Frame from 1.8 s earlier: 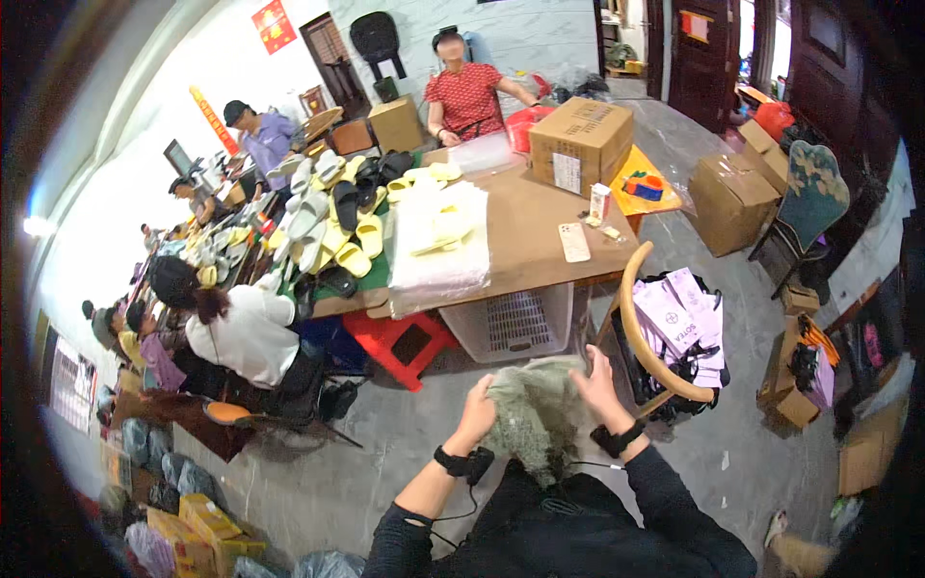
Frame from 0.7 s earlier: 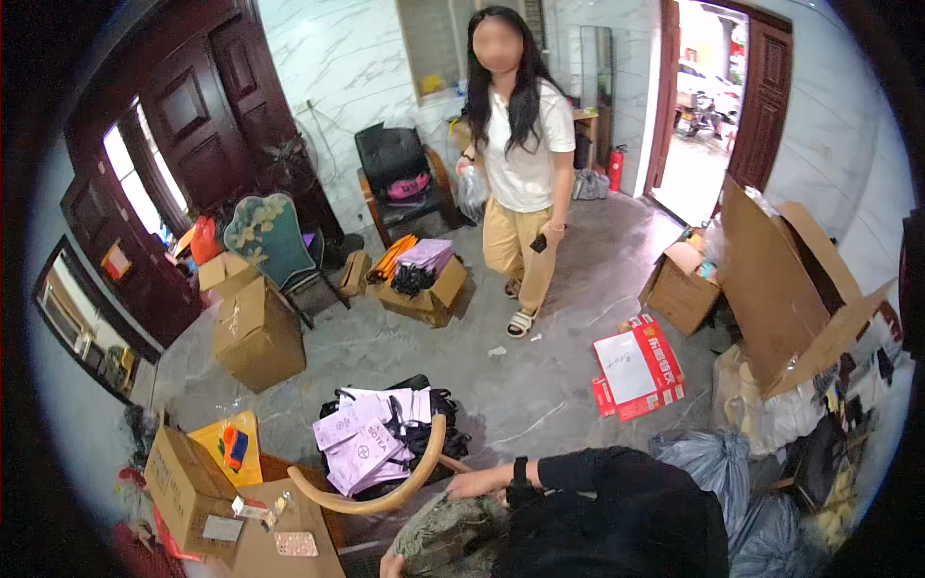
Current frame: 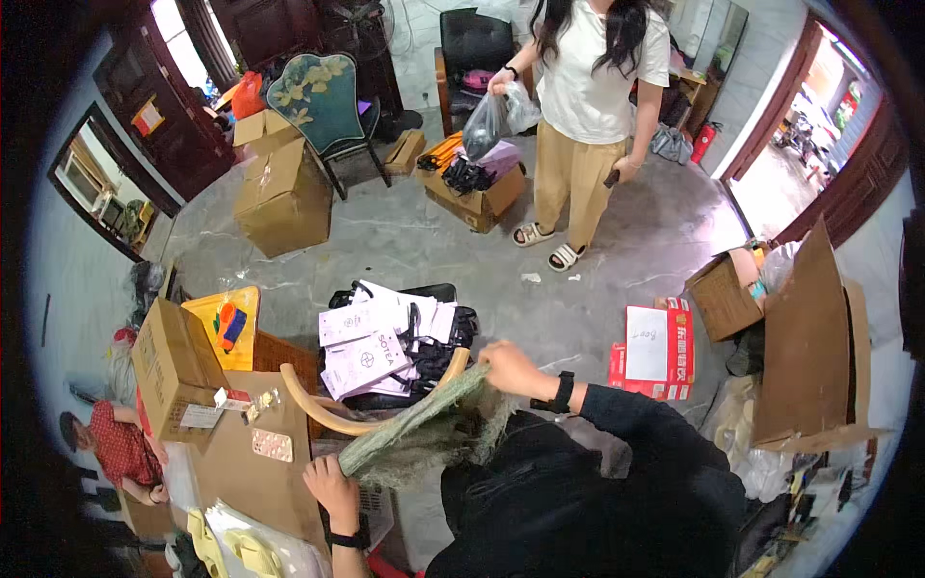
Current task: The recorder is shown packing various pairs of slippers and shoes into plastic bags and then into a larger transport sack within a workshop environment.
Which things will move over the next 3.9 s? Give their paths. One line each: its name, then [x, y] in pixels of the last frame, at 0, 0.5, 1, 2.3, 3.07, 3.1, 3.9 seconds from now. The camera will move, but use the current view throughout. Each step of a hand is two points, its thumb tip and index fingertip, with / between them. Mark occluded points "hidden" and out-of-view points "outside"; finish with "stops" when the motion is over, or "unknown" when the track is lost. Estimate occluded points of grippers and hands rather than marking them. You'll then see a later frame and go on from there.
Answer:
green woven sack: [426, 431] [420, 422] [384, 399] [391, 373] [397, 401] [396, 402] [396, 418]
left hand: [343, 476]/[336, 459] [339, 460]/[335, 440] [286, 395]/[296, 392] [302, 349]/[297, 338] [289, 386]/[296, 401] [292, 387]/[299, 403] [364, 463]/[353, 456]
right hand: [491, 371]/[484, 365] [539, 344]/[535, 333] [532, 329]/[533, 314] [505, 308]/[525, 288] [503, 364]/[518, 362] [501, 369]/[516, 366] [511, 418]/[507, 413]

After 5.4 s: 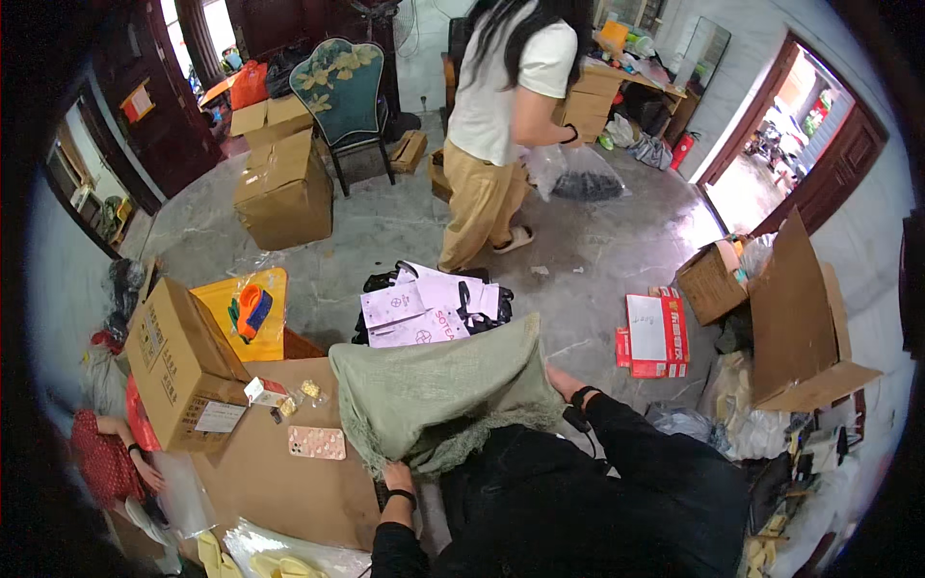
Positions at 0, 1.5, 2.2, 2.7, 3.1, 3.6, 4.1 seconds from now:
green woven sack: [441, 397] [444, 394] [437, 384] [438, 385] [455, 384] [464, 394] [450, 398]
left hand: [404, 471]/[400, 468] [471, 468]/[463, 454] [473, 453]/[470, 464] [475, 462]/[469, 463] [489, 478]/[483, 472] [496, 486]/[489, 491] [473, 498]/[465, 490]
right hand: [543, 363]/[531, 373] [523, 427]/[524, 424] [513, 428]/[496, 406] [492, 464]/[483, 457] [535, 448]/[533, 444] [551, 448]/[546, 447] [523, 454]/[523, 445]

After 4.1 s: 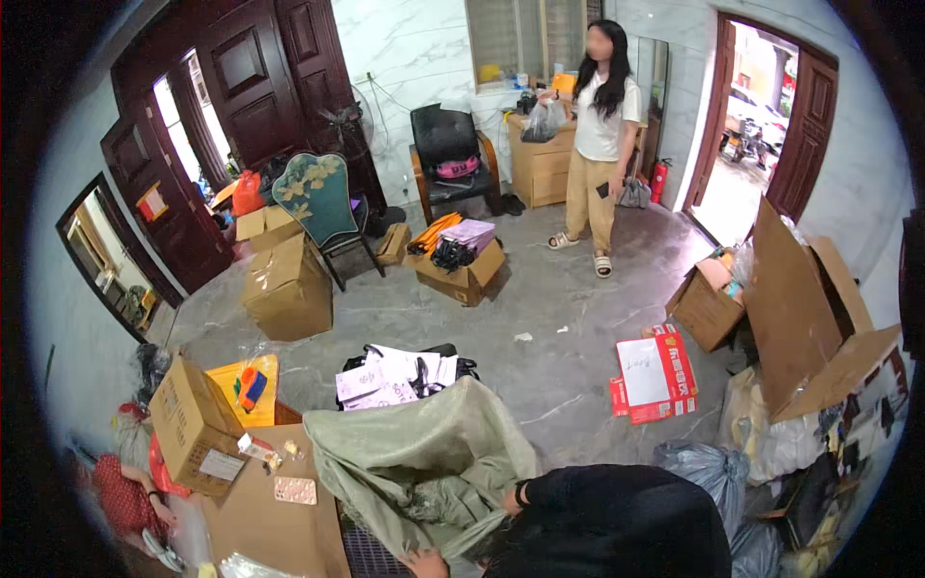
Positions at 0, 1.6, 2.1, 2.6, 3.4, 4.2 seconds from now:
green woven sack: [422, 470] [422, 457] [411, 455] [411, 452] [413, 455] [412, 446]
right hand: [510, 519]/[511, 511] [476, 513]/[483, 511] [476, 491]/[483, 490] [467, 503]/[474, 500] [462, 517]/[469, 516] [466, 479]/[473, 480]

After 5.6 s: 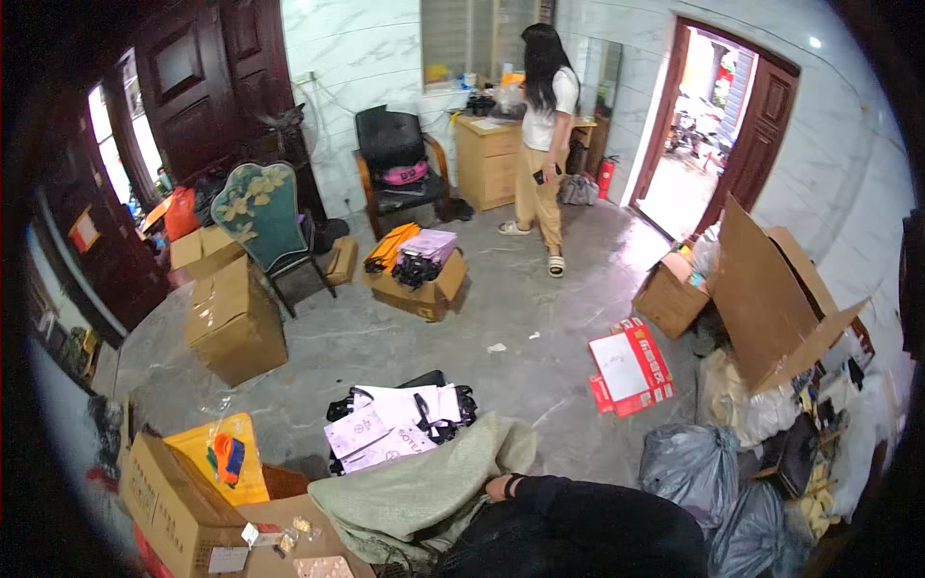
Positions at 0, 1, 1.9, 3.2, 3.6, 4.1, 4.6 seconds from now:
left hand: outside [477, 566]/[475, 563] outside [466, 541]/[456, 542] [467, 537]/[461, 536] [477, 537]/[469, 541] [476, 544]/[467, 543]
right hand: [502, 495]/[503, 493] [493, 493]/[488, 486] [494, 544]/[482, 537] [451, 511]/[430, 499] [450, 510]/[430, 499] [460, 503]/[439, 493] [464, 495]/[438, 482]

